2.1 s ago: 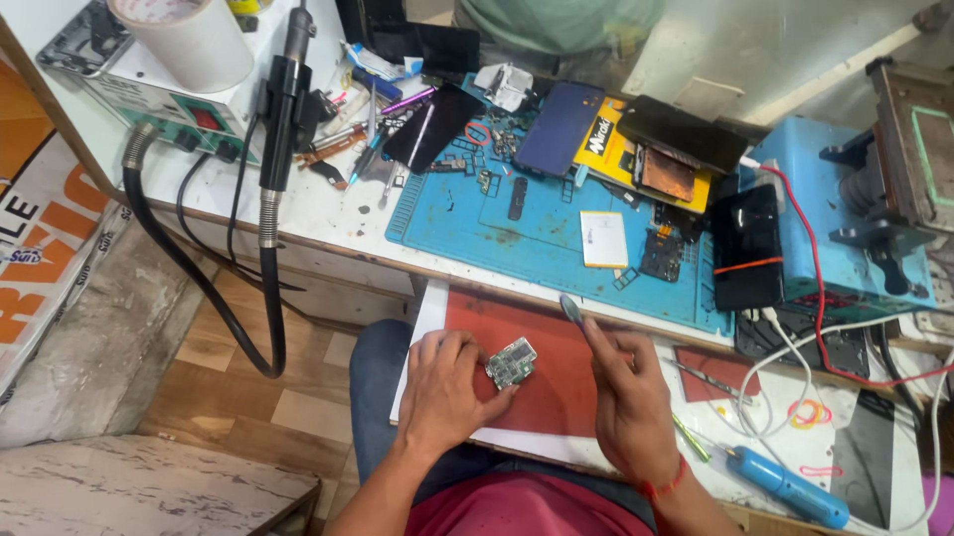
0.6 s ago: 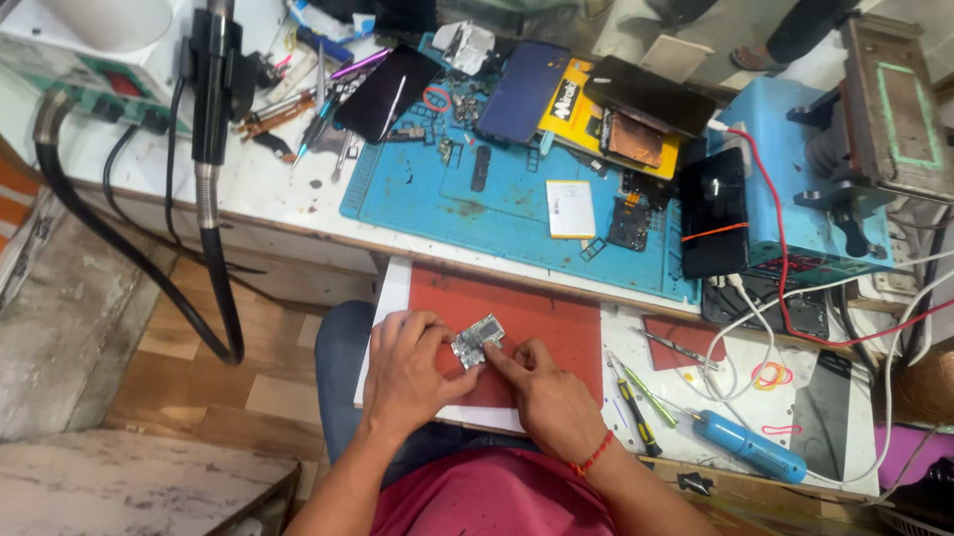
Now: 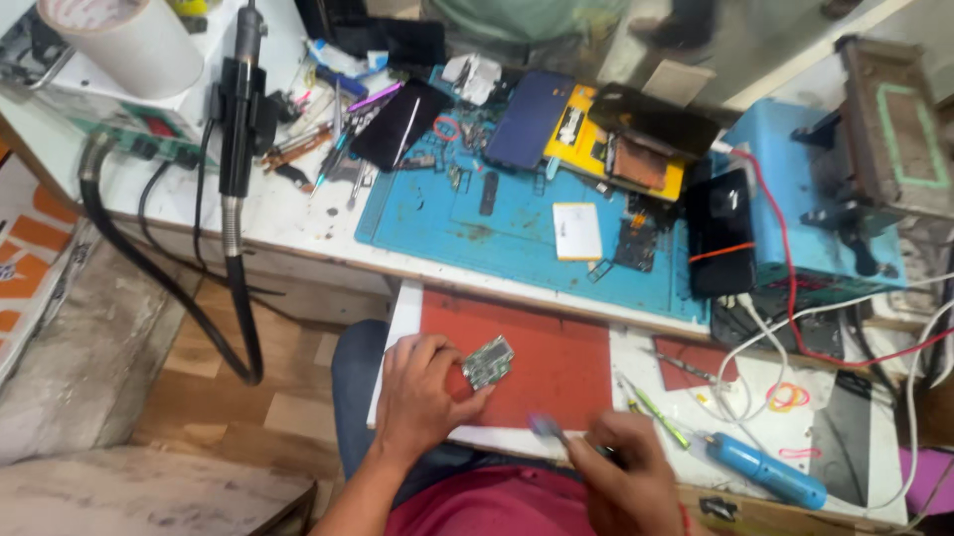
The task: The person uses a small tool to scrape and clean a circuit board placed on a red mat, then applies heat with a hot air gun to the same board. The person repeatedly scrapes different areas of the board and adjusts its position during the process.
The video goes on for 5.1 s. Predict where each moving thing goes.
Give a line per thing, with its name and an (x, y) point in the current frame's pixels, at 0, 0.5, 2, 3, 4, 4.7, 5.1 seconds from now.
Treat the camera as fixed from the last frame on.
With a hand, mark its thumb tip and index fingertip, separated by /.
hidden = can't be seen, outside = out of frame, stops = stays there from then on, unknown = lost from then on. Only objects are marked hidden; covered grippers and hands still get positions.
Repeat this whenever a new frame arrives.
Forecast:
small purple-handled cleaning brush: (558, 433) (497, 379) (500, 373) (501, 363) (503, 347) (475, 379) (502, 348)
right hand: (579, 437)/(559, 398) (545, 415)/(505, 369) (536, 401)/(505, 364) (544, 413)/(509, 364) (540, 395)/(513, 353) (520, 411)/(482, 378) (537, 397)/(509, 353)

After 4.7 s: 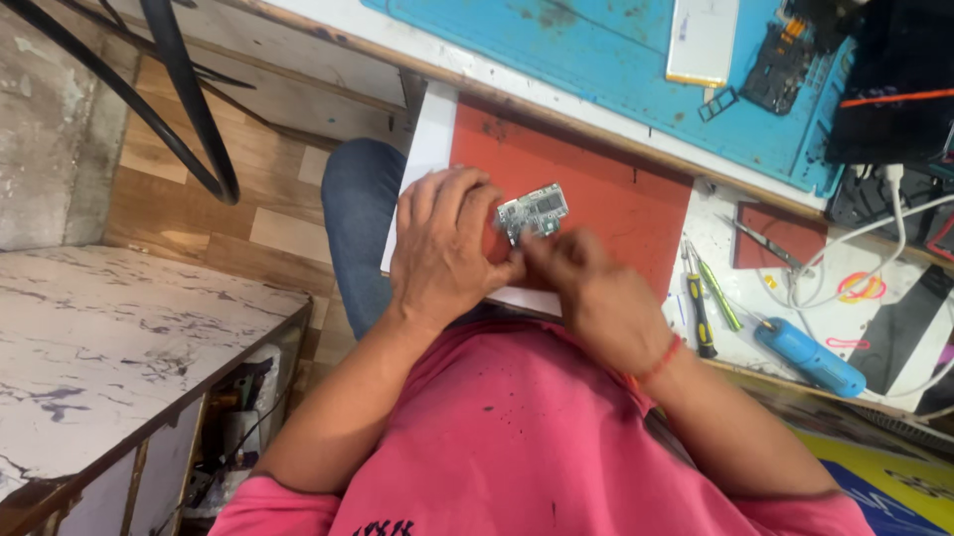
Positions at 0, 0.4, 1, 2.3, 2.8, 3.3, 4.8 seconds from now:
small green circuit board: (532, 213) (534, 218) (535, 218) (532, 233) (539, 222) (539, 205) (541, 217)
small purple-handled cleaning brush: (525, 237) (565, 200) (562, 203) (540, 246) (528, 244) (534, 235) (540, 227)
left hand: (519, 245)/(498, 195) (525, 251)/(502, 204) (521, 250)/(502, 210) (518, 267)/(496, 217) (521, 267)/(502, 227) (528, 242)/(508, 186) (523, 252)/(498, 212)
right hand: (575, 281)/(534, 237) (600, 267)/(574, 208) (602, 270)/(576, 214) (592, 280)/(553, 224) (585, 289)/(550, 243) (575, 269)/(537, 214) (593, 266)/(554, 209)

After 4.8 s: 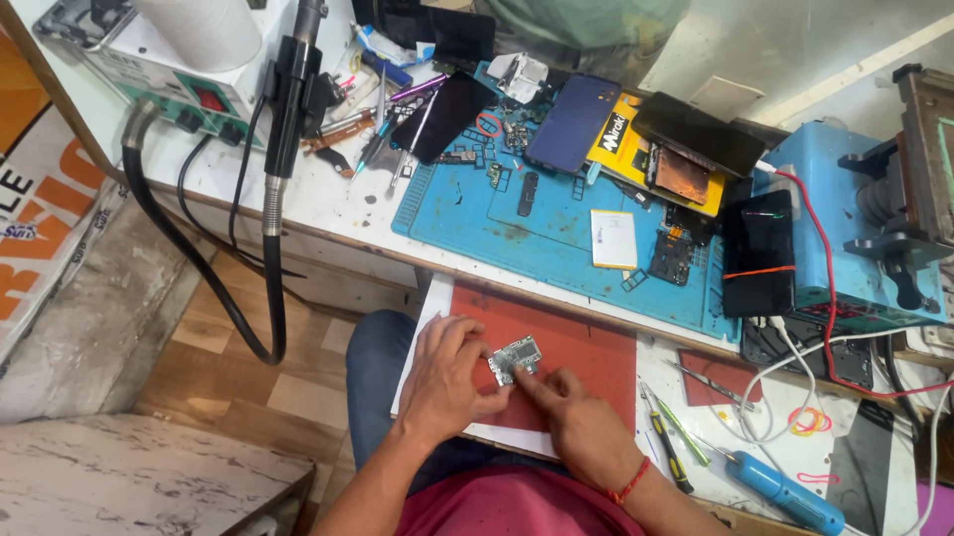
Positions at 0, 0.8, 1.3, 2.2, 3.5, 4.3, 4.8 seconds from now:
small purple-handled cleaning brush: (516, 369) (534, 355) (539, 342) (520, 351) (530, 340) (512, 373) (510, 370)

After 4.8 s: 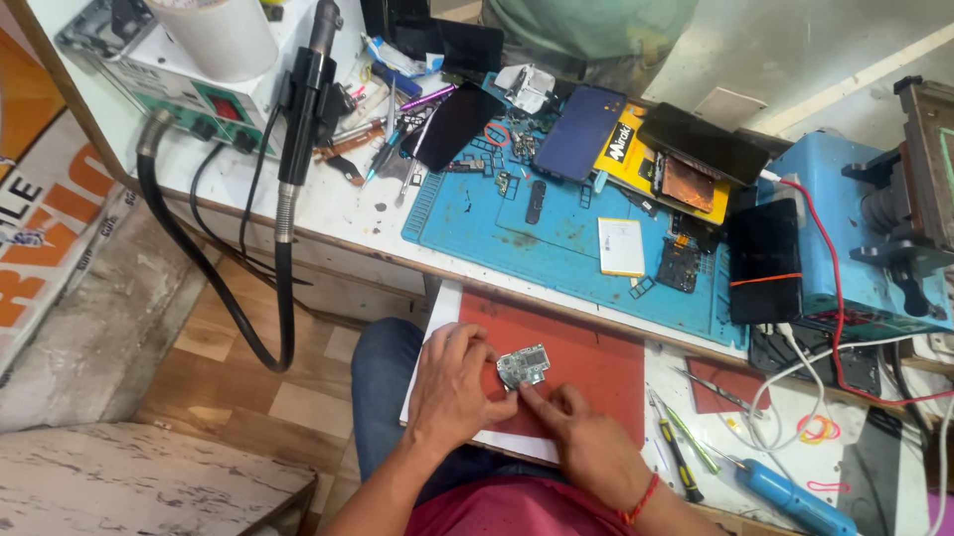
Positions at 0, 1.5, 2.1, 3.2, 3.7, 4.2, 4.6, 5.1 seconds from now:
small purple-handled cleaning brush: (520, 383) (546, 356) (526, 383) (540, 372) (539, 352) (522, 384) (518, 373) (528, 384)
right hand: (574, 415)/(536, 366) (582, 398)/(546, 347) (565, 401)/(533, 364) (576, 406)/(550, 361) (566, 403)/(538, 360) (563, 411)/(530, 372) (548, 417)/(519, 370) (559, 409)/(528, 364)

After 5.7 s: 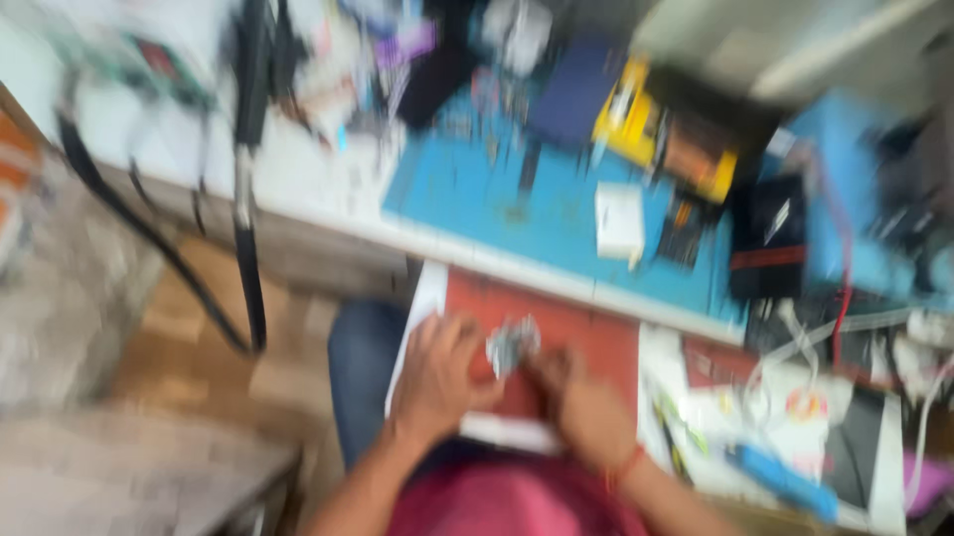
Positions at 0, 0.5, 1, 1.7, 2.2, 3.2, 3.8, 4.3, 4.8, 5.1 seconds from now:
small green circuit board: (513, 345) (519, 315) (514, 319) (510, 321) (510, 317) (506, 320) (506, 323) (508, 319) (508, 333) (506, 333)
small purple-handled cleaning brush: (523, 354) (504, 331) (501, 336) (514, 337) (524, 310) (516, 335) (519, 317) (550, 298) (516, 339) (508, 340)
left hand: (502, 374)/(487, 328) (499, 353)/(477, 344) (498, 355)/(492, 316) (506, 348)/(488, 307) (505, 347)/(486, 309) (498, 342)/(487, 302) (501, 351)/(489, 308) (506, 341)/(485, 297) (503, 361)/(482, 326) (504, 361)/(479, 327)
right hand: (549, 388)/(517, 337) (531, 368)/(505, 332) (526, 373)/(504, 339) (555, 380)/(526, 338) (562, 360)/(530, 314) (536, 360)/(525, 325) (537, 353)/(522, 320) (569, 340)/(550, 301) (539, 378)/(520, 343) (534, 378)/(512, 341)

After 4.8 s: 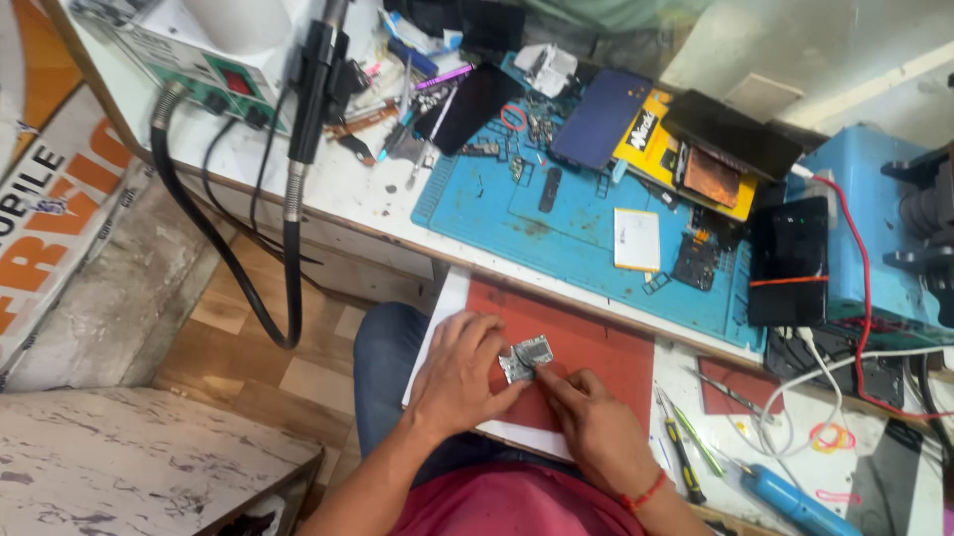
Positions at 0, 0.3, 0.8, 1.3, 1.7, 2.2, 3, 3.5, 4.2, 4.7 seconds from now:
small green circuit board: (526, 359) (524, 358) (522, 357) (527, 350) (513, 347) (506, 354) (511, 349) stops
small purple-handled cleaning brush: (534, 366) (526, 367) (537, 353) (531, 352) (533, 330) (533, 341) (509, 358) (508, 362) (522, 353) (540, 355)
left hand: (521, 386)/(501, 350) (521, 386)/(499, 351) (519, 384)/(503, 352) (520, 378)/(508, 341) (514, 370)/(497, 333) (501, 370)/(488, 338) (500, 373)/(491, 329) (501, 374)/(492, 336) (500, 370)/(492, 338) (502, 366)/(495, 333)
right hand: (555, 406)/(538, 370) (549, 406)/(530, 368) (571, 409)/(539, 357) (571, 395)/(538, 349) (568, 390)/(537, 345) (557, 391)/(536, 351) (546, 387)/(516, 344) (556, 395)/(520, 353) (570, 395)/(536, 353) (569, 386)/(543, 335)

